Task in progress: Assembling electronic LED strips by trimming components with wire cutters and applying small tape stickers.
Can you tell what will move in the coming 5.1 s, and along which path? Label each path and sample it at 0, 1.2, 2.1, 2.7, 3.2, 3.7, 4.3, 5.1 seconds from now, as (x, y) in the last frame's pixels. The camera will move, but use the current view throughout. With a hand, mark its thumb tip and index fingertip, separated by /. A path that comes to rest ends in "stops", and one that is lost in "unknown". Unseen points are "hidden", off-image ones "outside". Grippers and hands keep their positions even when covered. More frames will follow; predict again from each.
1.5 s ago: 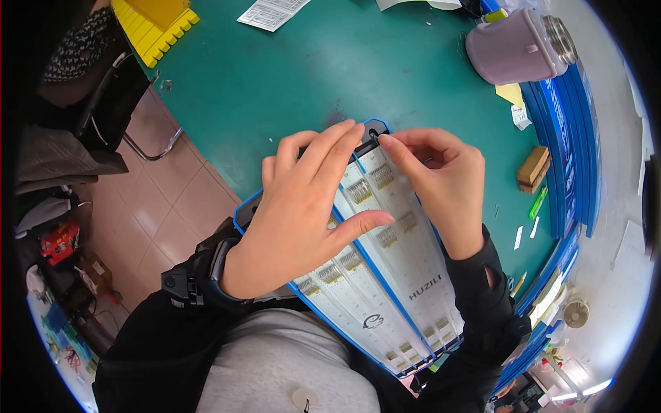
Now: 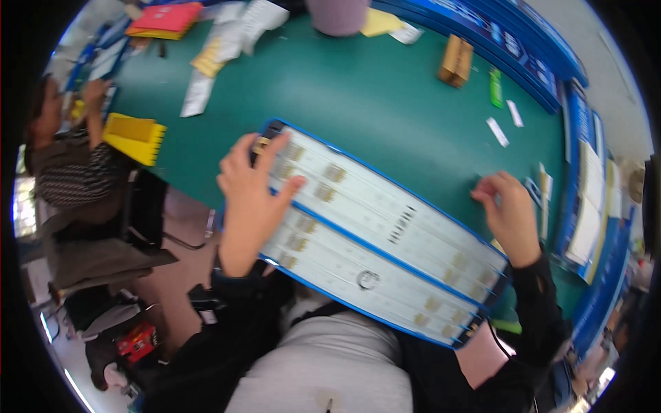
black-handled wire cutters: hidden (525, 275) (499, 257) (497, 259) (501, 263) (500, 263) (499, 264) hidden
thin fishing line with gold hooks: (474, 193) (451, 239) (451, 243) (452, 246) (453, 248) (451, 248) (448, 248) (474, 140)
left hand: (299, 179)/(283, 139) (426, 298)/(444, 241) (421, 293)/(442, 242) unknown
right hand: (481, 195)/(484, 194) (512, 290)/(531, 255) (539, 248)/(524, 252) (540, 253)/(526, 251) (546, 254)/(530, 257) (542, 252)/(527, 259) (542, 252)/(526, 259) (485, 144)/(485, 140)

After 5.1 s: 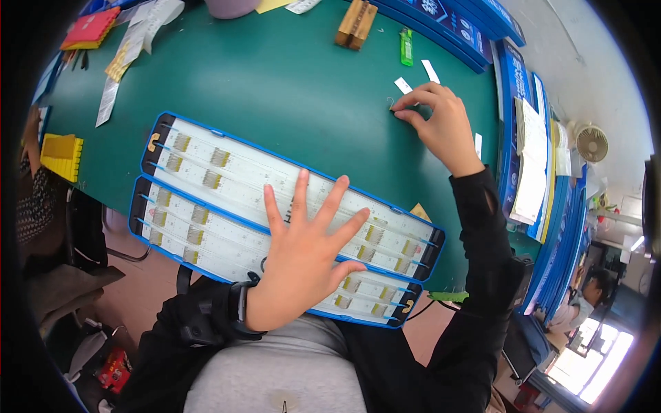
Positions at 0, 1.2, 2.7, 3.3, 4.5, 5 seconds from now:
thin fishing line with gold hooks: (391, 106) (401, 245) (396, 233) (395, 234) hidden hidden
left hand: (357, 267)/(365, 218) (379, 294)/(392, 245) (372, 280)/(385, 231) (372, 281)/(383, 230) (339, 255)/(332, 190) (353, 313)/(382, 260)
right hand: (405, 109)/(404, 105) (409, 243)/(412, 242) (491, 238)/(472, 243) (492, 241)/(470, 243) (477, 300)/(480, 302) (494, 317)/(490, 311)

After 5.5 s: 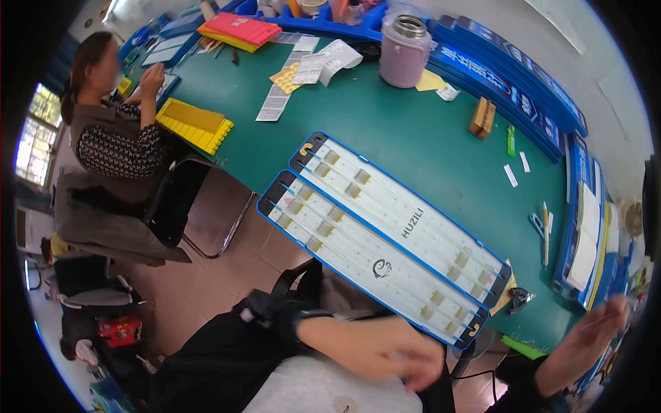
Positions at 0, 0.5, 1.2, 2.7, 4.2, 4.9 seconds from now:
thin fishing line with gold hooks: (609, 315) (520, 200) (406, 160) (351, 145) (354, 146) (338, 145)
left hand: (411, 378)/(411, 383) (401, 259)/(406, 258) (308, 159)/(304, 143) (340, 183)/(323, 148) (344, 186)/(324, 148) (344, 189)/(326, 150)
right hand: (613, 323)/(619, 296) (522, 210)/(523, 209) (413, 166)/(414, 166) (352, 147)/(358, 154) (356, 149)/(361, 155) (342, 144)/(348, 153)

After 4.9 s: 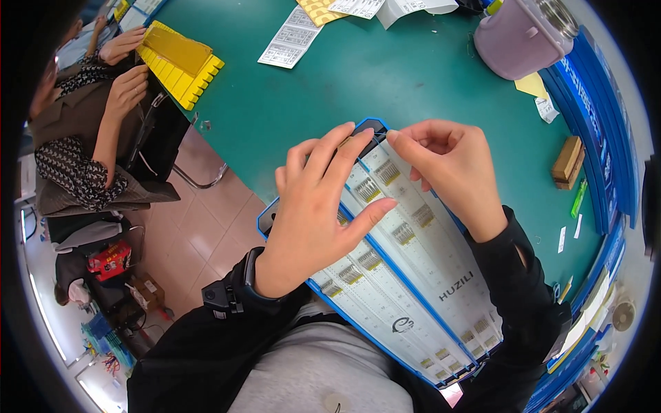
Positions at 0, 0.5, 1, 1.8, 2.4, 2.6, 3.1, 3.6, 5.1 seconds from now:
black-handled wire cutters: (504, 356) (504, 356) (504, 356) (504, 356) (504, 356) (504, 356) (504, 356) (504, 356) (516, 334)
thin fishing line with gold hooks: (387, 133) (404, 159) (539, 244) (543, 232) (517, 209) (534, 235) (499, 306) (488, 305) hidden
left hand: (379, 205)/(367, 139) (385, 205)/(374, 137) (375, 197)/(379, 153) (361, 174)/(362, 140) (358, 175)/(362, 141) (370, 183)/(375, 149) (461, 332)/(485, 280) (451, 344)/(484, 307) unknown
right hand: (395, 137)/(399, 148) (415, 166)/(418, 167) (534, 255)/(540, 240) (546, 236)/(549, 236) (528, 216)/(529, 214) (541, 240)/(542, 237) (503, 310)/(506, 312) (493, 363)/(518, 338) (537, 339)/(537, 335)

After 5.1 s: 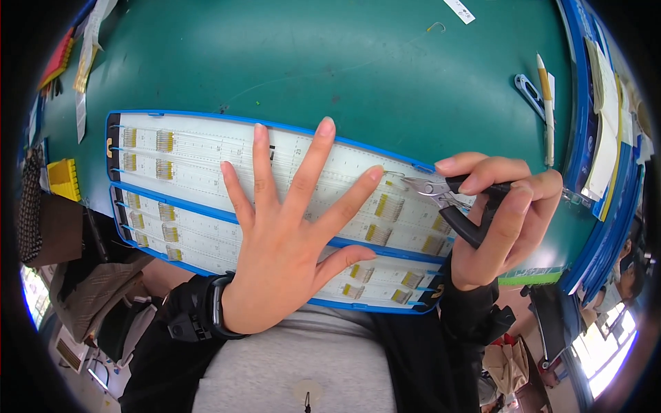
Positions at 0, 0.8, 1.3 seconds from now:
right hand: (521, 194)/(524, 185) (531, 204)/(516, 186) (534, 213)/(516, 194)

